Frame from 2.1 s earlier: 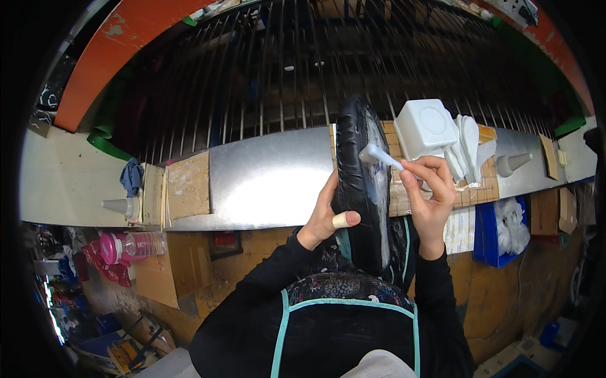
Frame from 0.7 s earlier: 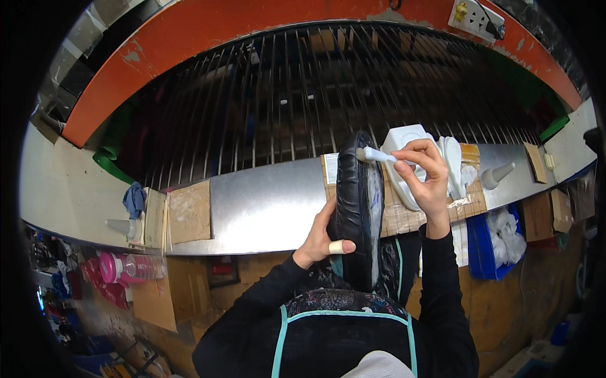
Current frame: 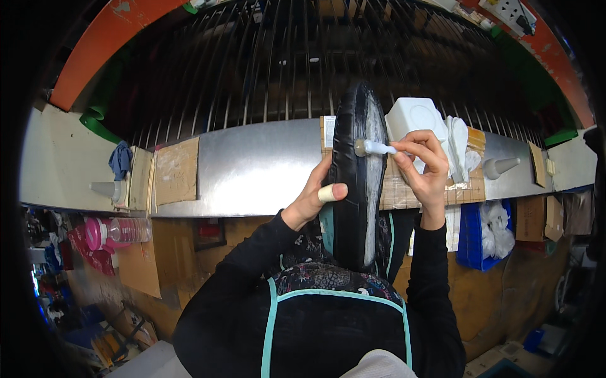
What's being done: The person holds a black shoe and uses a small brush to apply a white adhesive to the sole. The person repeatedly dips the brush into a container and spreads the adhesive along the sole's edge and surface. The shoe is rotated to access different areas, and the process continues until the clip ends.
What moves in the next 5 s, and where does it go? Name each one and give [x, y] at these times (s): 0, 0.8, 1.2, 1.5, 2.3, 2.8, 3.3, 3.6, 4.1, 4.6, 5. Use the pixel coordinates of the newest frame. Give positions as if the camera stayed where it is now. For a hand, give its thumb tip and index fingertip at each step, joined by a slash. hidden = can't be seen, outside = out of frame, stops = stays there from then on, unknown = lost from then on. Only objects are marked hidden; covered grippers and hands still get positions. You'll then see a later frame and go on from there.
black shoe: [359, 175] [342, 177] [347, 181] [345, 181] [343, 184] [343, 185] [330, 182] [330, 183] [334, 186] [335, 184] [331, 179]
small white glue brush: [386, 148] [373, 172] [376, 145] [373, 155] [375, 177] [379, 174] [374, 216] [366, 208] [363, 180] [365, 183] [369, 204]
left hand: [344, 190]/[349, 148] [323, 162]/[340, 149] [329, 163]/[347, 151] [329, 167]/[344, 153] [322, 159]/[349, 155] [310, 166]/[346, 153] [308, 159]/[330, 153] [312, 165]/[324, 154] [318, 170]/[328, 158] [319, 165]/[330, 155] [316, 159]/[329, 150]
right hand: [392, 155]/[394, 143] [380, 177]/[381, 166] [383, 154]/[384, 145] [382, 159]/[381, 150] [381, 183]/[382, 173] [387, 176]/[385, 165] [380, 223]/[380, 213] [373, 215]/[374, 206] [371, 190]/[374, 180] [372, 192]/[373, 180] [375, 210]/[375, 200]

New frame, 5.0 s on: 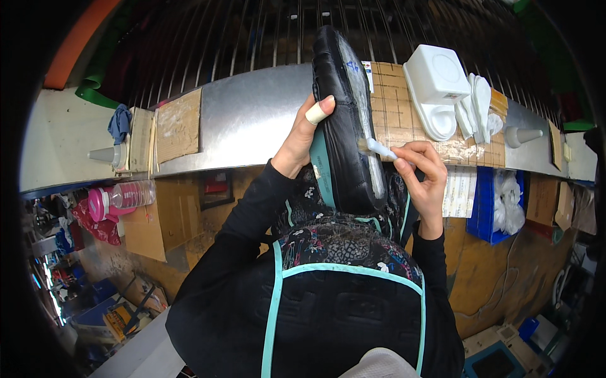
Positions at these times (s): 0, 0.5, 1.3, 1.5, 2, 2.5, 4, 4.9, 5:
black shoe: [347, 123] [345, 121] [346, 122] [348, 125] [353, 133] [349, 133] [350, 214] [353, 204] [352, 192]
small white glue brush: [388, 153] [390, 168] [398, 169] [401, 166] [395, 152] [394, 167] [347, 170] [391, 170] [457, 141]
left hand: [330, 98]/[344, 93] [327, 87]/[343, 89] [328, 73]/[354, 88] [332, 70]/[362, 91] [338, 76]/[370, 92] [336, 78]/[368, 94] [353, 178]/[389, 208] [350, 158]/[389, 192] [344, 146]/[382, 178]
right hand: [395, 160]/[395, 148] [395, 175]/[397, 162] [403, 174]/[402, 162] [406, 171]/[405, 160] [402, 159]/[400, 146] [398, 169]/[394, 157] [358, 170]/[348, 160] [403, 165]/[395, 155] [455, 145]/[453, 132]

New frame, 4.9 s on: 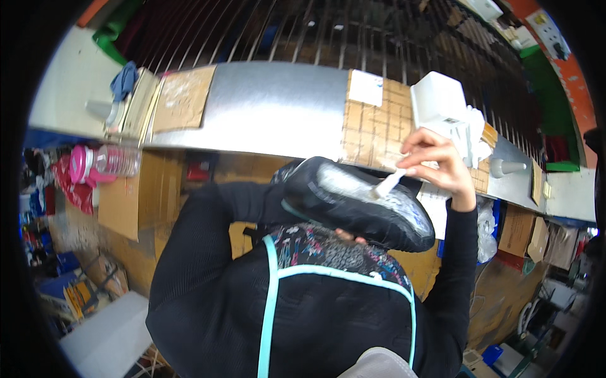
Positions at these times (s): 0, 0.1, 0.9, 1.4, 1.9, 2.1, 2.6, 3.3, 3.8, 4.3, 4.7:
black shoe: [358, 203] [358, 192] [369, 105] [374, 105] [382, 107] [382, 110] [381, 107] [385, 109] [388, 107] [389, 104] [385, 103]
small white glue brush: [395, 178] [455, 161] [453, 168] [449, 184] [433, 69] [418, 113] [429, 59] [420, 75] [432, 91] [403, 166] [416, 115]
left hand: [365, 158]/[392, 197] [359, 147]/[386, 184] [353, 69]/[380, 90] [339, 69]/[373, 86] [355, 69]/[387, 87] [354, 68]/[385, 89] [354, 69]/[387, 88] [360, 65]/[392, 88] [362, 63]/[397, 86] [364, 60]/[399, 82] [362, 56]/[395, 77]
right hand: [407, 175]/[401, 165] [454, 164]/[455, 152] [460, 172]/[462, 171] [455, 185]/[448, 189] [441, 74]/[446, 70] [428, 121]/[434, 110] [436, 66]/[441, 63] [432, 76]/[434, 69] [442, 94]/[445, 90] [415, 164]/[420, 155] [426, 126]/[431, 116]

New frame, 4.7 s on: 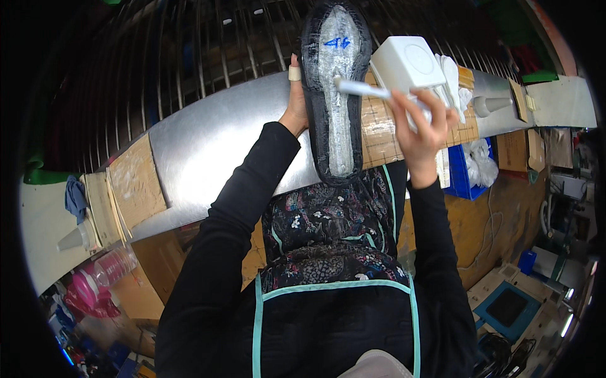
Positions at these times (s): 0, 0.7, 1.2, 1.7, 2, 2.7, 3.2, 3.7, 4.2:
black shoe: [334, 90] [318, 90] [322, 89] [334, 89] [334, 91] [329, 90] [306, 90] [291, 88] [278, 89]
small white glue brush: [373, 91] [438, 125] [431, 132] [371, 130] [360, 139] [366, 30] [439, 138] [441, 143] [441, 143]
left hand: [288, 52]/[335, 53] [276, 61]/[312, 62] [277, 58]/[319, 58] [287, 54]/[332, 55] [286, 54]/[333, 54] [284, 53]/[329, 55] [280, 71]/[310, 75] [297, 82]/[311, 90] [293, 84]/[305, 92]
right hand: [389, 103]/[392, 92] [442, 131]/[445, 130] [434, 138]/[431, 139] [383, 139]/[388, 129] [374, 147]/[378, 136] [378, 41]/[382, 36] [442, 146]/[446, 145] [472, 115]/[466, 116] [467, 95]/[467, 97]

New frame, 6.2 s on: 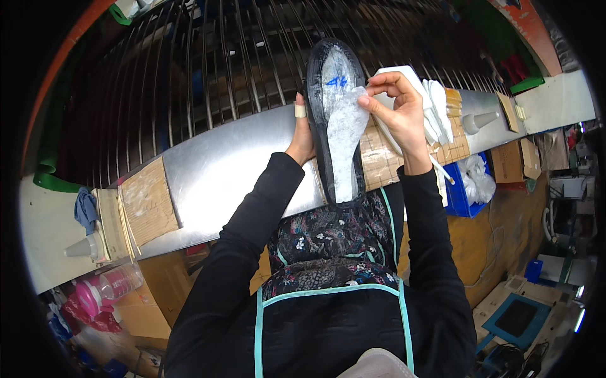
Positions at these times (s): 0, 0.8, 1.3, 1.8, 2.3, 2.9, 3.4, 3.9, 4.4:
white sole filler pad: [347, 128] [345, 98] [345, 96] [344, 89] [345, 85] [345, 95] stops
right hand: [358, 103]/[369, 83] [348, 57]/[355, 44] [355, 50]/[364, 36] [342, 103]/[347, 102] [340, 97]/[345, 97] [350, 146]/[357, 147] [350, 151]/[358, 151] [355, 134]/[343, 106] [355, 154]/[338, 127]

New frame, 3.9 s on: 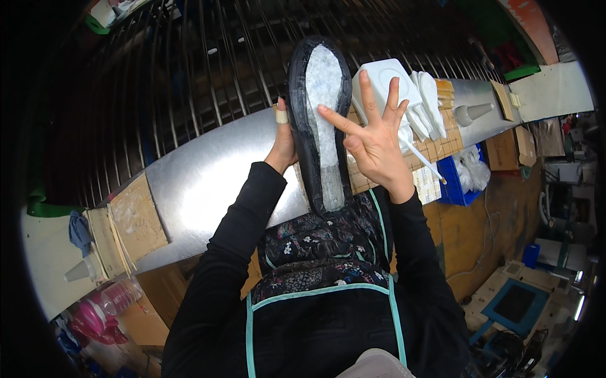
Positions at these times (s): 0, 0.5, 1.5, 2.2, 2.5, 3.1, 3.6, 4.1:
black shoe: [321, 125] [320, 125] [316, 126] [305, 124] [267, 130] [132, 98] [136, 95] hidden
white sole filler pad: [324, 99] [323, 100] [322, 104] [306, 101] [259, 99] hidden hidden hidden
right hand: [335, 145]/[322, 113] [336, 166]/[319, 135] [327, 87]/[313, 76] [378, 199]/[354, 172] [343, 172]/[344, 167] [338, 171]/[343, 171] stops

